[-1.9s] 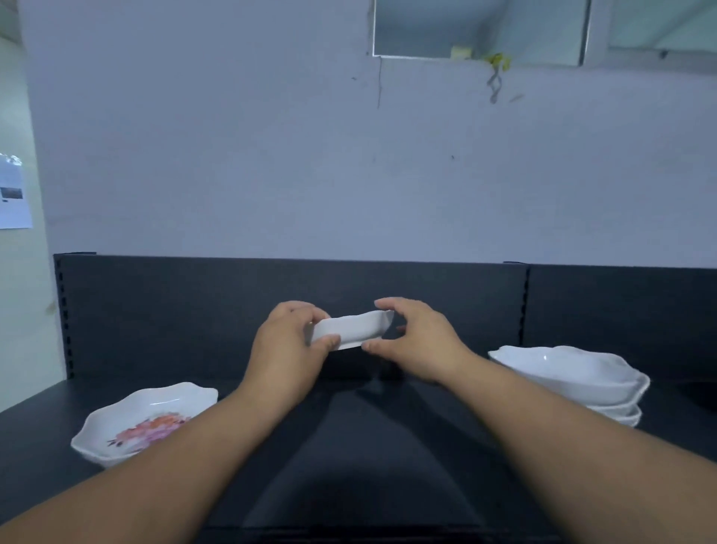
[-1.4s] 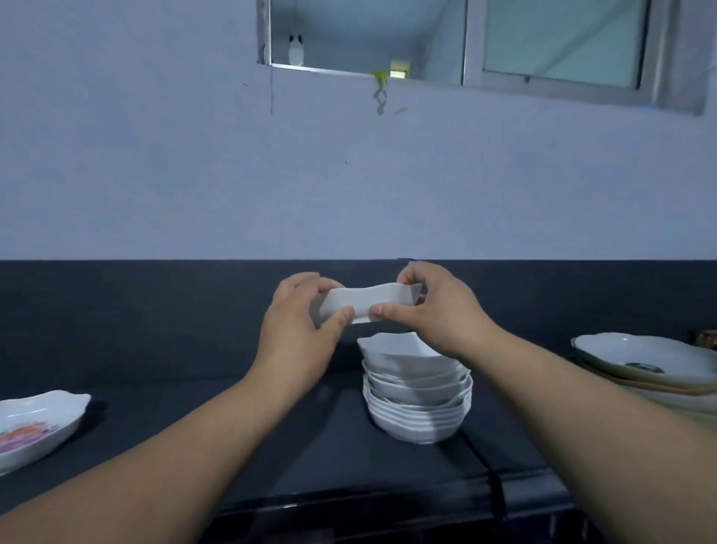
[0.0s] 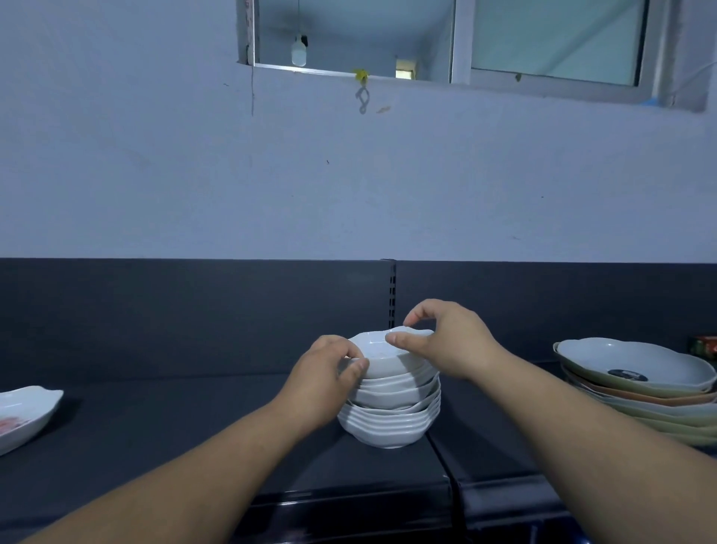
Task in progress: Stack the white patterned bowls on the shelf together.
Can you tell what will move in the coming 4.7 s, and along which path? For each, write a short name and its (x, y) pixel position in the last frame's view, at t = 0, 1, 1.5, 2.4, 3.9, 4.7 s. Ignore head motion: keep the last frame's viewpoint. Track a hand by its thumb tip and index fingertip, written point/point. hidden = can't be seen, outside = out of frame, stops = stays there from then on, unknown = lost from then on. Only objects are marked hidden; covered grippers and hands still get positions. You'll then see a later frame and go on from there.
white scalloped patterned bowl: (389, 351) (216, 342) (216, 342) (216, 342) hidden hidden
white bowl with pink flowers: (22, 417) (22, 417) (54, 435) (174, 355) (379, 344) (375, 344)
left hand: (362, 358)/(365, 364) (22, 391)/(25, 379) outside (78, 364)/(70, 330) (380, 353)/(360, 357) (376, 360)/(357, 356)
right hand: (387, 333)/(406, 324) (72, 371)/(105, 356) (1, 416)/(42, 392) (100, 359)/(147, 328) (425, 342)/(424, 314) (430, 374)/(437, 330)

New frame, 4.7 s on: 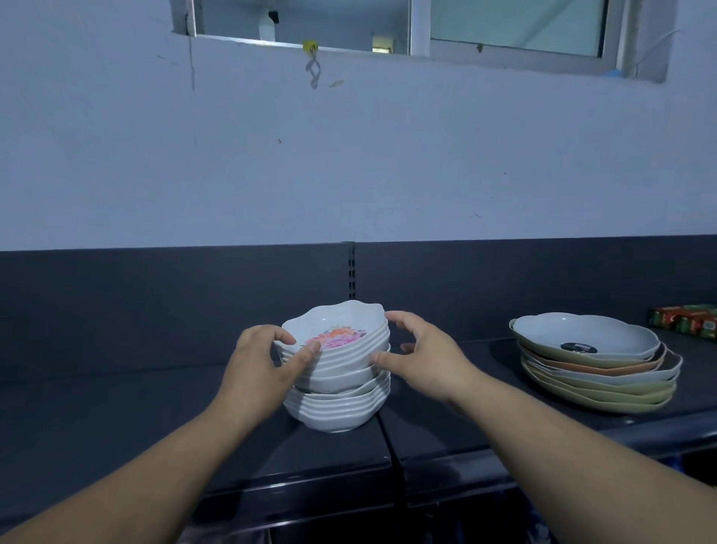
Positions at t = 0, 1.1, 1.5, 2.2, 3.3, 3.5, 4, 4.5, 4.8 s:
left hand: (314, 344)/(296, 341) (344, 347)/(274, 307) (344, 347)/(275, 306) (311, 333)/(286, 317) (348, 381)/(286, 319) (350, 378)/(279, 318) (344, 370)/(276, 319) stops
right hand: (369, 356)/(382, 310) (355, 304)/(361, 314) (359, 301)/(364, 314) (349, 324)/(368, 311) (349, 361)/(361, 329) (351, 357)/(362, 330) (351, 352)/(362, 329) (351, 378)/(363, 329) (357, 385)/(358, 340)

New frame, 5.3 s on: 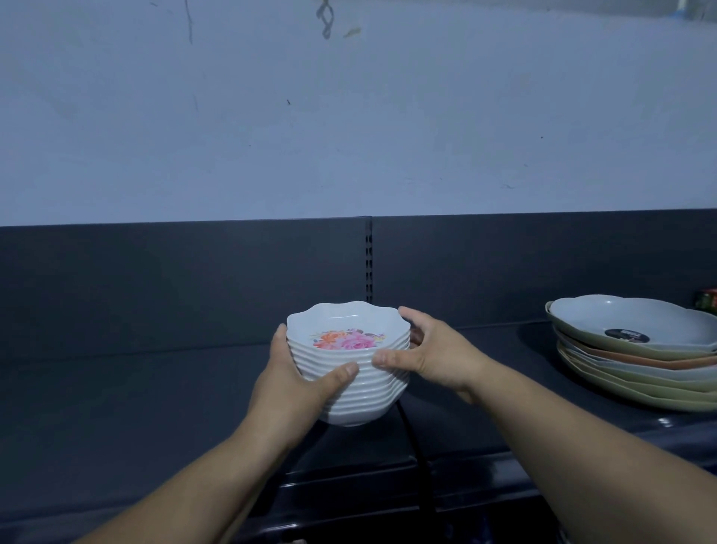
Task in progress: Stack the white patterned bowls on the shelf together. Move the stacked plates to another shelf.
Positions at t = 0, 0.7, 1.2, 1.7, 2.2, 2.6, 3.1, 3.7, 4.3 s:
white bowl with pink flowers: (347, 328) (347, 328) (314, 322) (330, 318) stops
stack of white scalloped bowls: (351, 386) (348, 385) (317, 376) (336, 369) (328, 364) stops
stack of multicolored plates: (636, 350) (636, 350) (636, 350) (636, 350) (636, 350) (636, 350) (637, 349) (512, 338) (497, 337)
left hand: (353, 368)/(292, 313) (321, 314)/(293, 303) (297, 317)/(262, 303) (315, 316)/(276, 302) (446, 293)/(419, 258) (591, 311)/(541, 296) (625, 321)/(543, 301) (481, 312)/(434, 295) (461, 297)/(433, 303)
right hand: (372, 369)/(382, 317) (363, 330)/(389, 302) (332, 328)/(357, 306) (343, 319)/(383, 297) (447, 286)/(467, 269) (609, 289)/(616, 275) (642, 325)/(654, 298) (537, 320)/(548, 292) (518, 304)/(536, 315)

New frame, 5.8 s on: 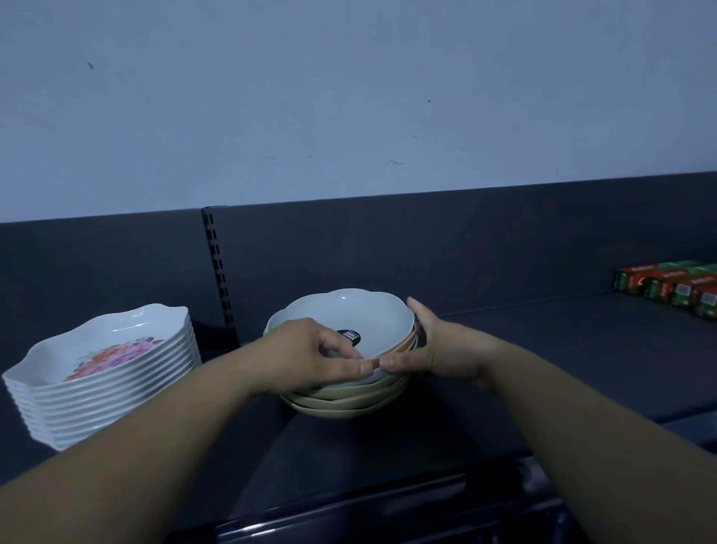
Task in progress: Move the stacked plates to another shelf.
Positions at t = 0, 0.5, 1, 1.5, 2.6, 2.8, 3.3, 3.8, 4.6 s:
left hand: (376, 369)/(370, 367) (367, 366)/(353, 379) (314, 308)/(319, 298) (297, 302)/(275, 313) (305, 302)/(288, 299) (305, 306)/(287, 306) (301, 314)/(278, 316) (292, 303)/(292, 310) (291, 310)/(296, 311)
right hand: (379, 369)/(407, 301) (380, 320)/(405, 302) (368, 296)/(391, 288) (365, 303)/(401, 292) (365, 286)/(400, 281) (371, 291)/(412, 289) (383, 280)/(413, 289) (385, 295)/(398, 303) (382, 296)/(407, 297)

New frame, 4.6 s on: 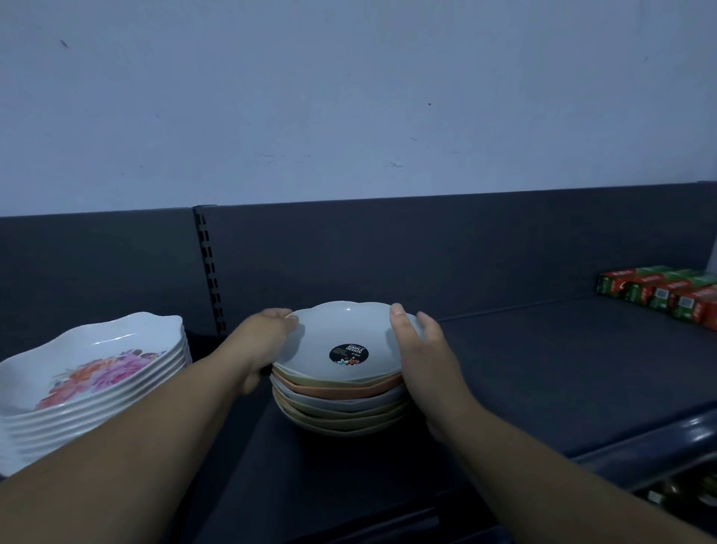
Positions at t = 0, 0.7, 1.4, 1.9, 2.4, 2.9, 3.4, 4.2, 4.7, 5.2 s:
stack of multicolored plates: (344, 366) (345, 360) (351, 359) (352, 359) (356, 357) (356, 357) (355, 360) stops
left hand: (295, 317)/(298, 318) (293, 310)/(300, 320) (290, 296)/(290, 304) (322, 298)/(300, 297) (340, 324)/(304, 311) (306, 315)/(313, 335) (278, 309)/(299, 328) (316, 314)/(308, 303) (305, 323)/(286, 304) (310, 330)/(285, 320)
right hand: (398, 304)/(417, 303) (395, 301)/(398, 297) (395, 291)/(400, 295) (383, 300)/(406, 291) (373, 331)/(391, 299) (406, 286)/(395, 310) (405, 308)/(389, 325) (388, 304)/(394, 294) (389, 310)/(402, 300) (384, 329)/(407, 303)

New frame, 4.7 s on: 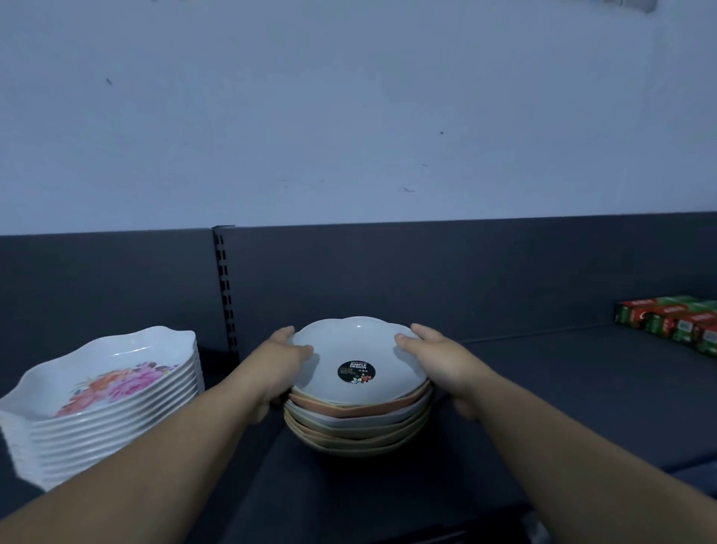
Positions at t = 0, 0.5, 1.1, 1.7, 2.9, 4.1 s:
stack of multicolored plates: (357, 382) (359, 387) (389, 388) (408, 388) hidden hidden
left hand: (311, 343)/(295, 323) (316, 351)/(293, 339) (346, 352)/(309, 342) (373, 358)/(315, 333) unknown
right hand: (394, 334)/(409, 324) (388, 352)/(413, 327) (417, 356)/(433, 328) (451, 352)/(461, 311) unknown

